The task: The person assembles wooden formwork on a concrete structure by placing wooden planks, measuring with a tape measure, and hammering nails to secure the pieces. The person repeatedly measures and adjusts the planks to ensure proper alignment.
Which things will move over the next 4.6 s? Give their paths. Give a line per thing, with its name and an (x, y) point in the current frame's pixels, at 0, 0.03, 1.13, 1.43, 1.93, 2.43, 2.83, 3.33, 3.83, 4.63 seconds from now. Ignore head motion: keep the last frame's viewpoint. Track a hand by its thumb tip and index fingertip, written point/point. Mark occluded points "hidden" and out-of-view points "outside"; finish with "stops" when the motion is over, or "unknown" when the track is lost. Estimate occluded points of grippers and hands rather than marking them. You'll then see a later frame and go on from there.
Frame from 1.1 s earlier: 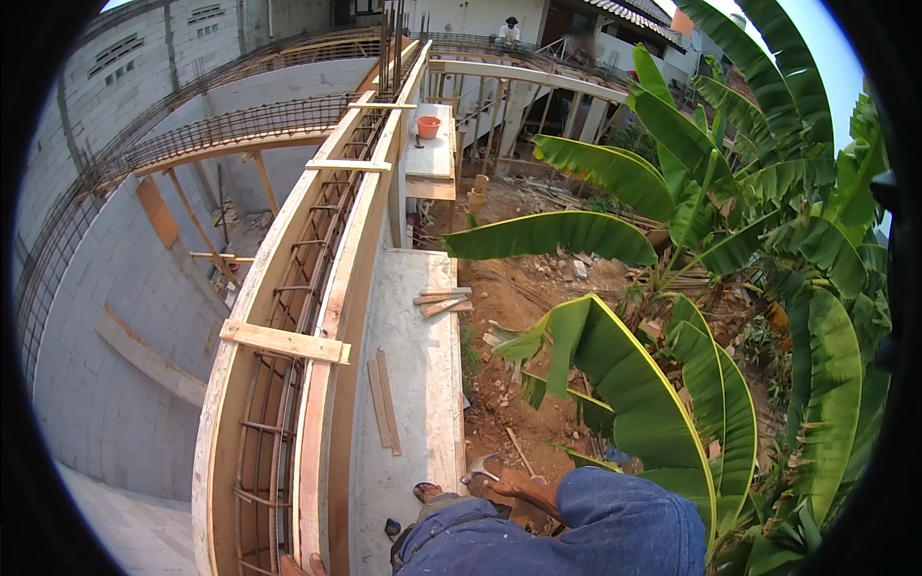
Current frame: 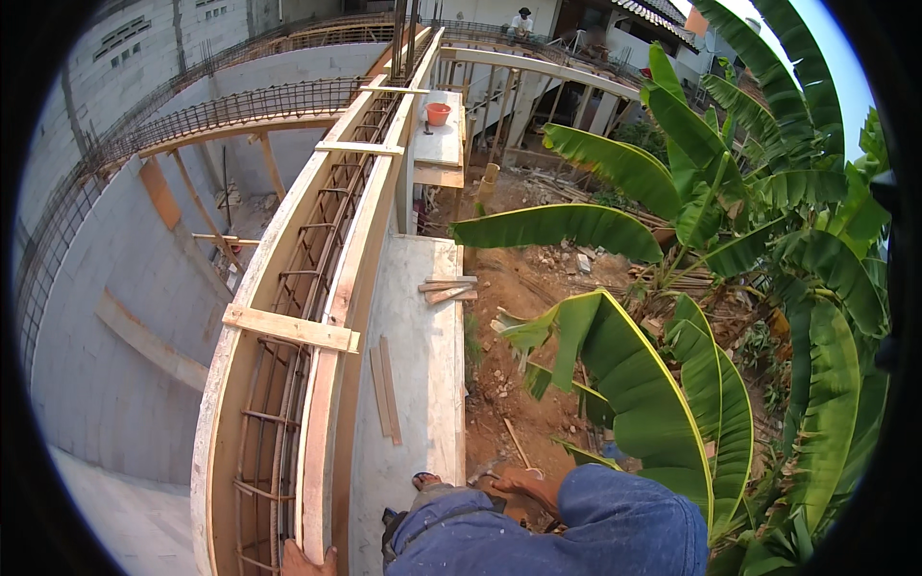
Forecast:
claw hammer with black handle: (487, 474) (486, 474) (497, 468) (493, 472) (499, 456) (513, 462) (509, 464) (505, 459) (456, 475) (401, 516)
left hand: (338, 552)/(288, 540) (337, 552)/(288, 540) (336, 546)/(297, 544) (339, 548)/(305, 553) (335, 549)/(301, 551) (326, 543)/(283, 536) (330, 547)/(283, 537) (333, 551)/(300, 554) (310, 566)/(258, 561) (356, 549)/(324, 545)
right hand: (490, 486)/(503, 485) (490, 486)/(503, 485) (498, 477)/(510, 474) (498, 474)/(513, 471) (499, 464)/(517, 461) (512, 467)/(524, 469) (507, 472)/(520, 474) (511, 468)/(519, 469) (463, 485)/(470, 482) (389, 528)/(385, 525)

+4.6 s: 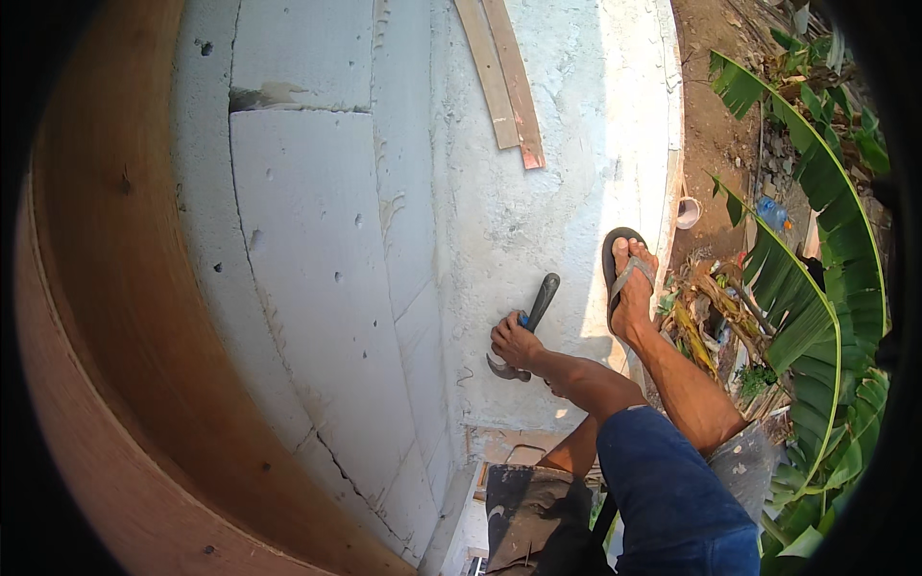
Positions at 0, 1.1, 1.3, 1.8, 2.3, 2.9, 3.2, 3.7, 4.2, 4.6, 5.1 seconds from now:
pair of thin wooden strips: (500, 75) (500, 75) (500, 75) (500, 75) (500, 75) (500, 75) (500, 75) (500, 75) (482, 50) outside outside

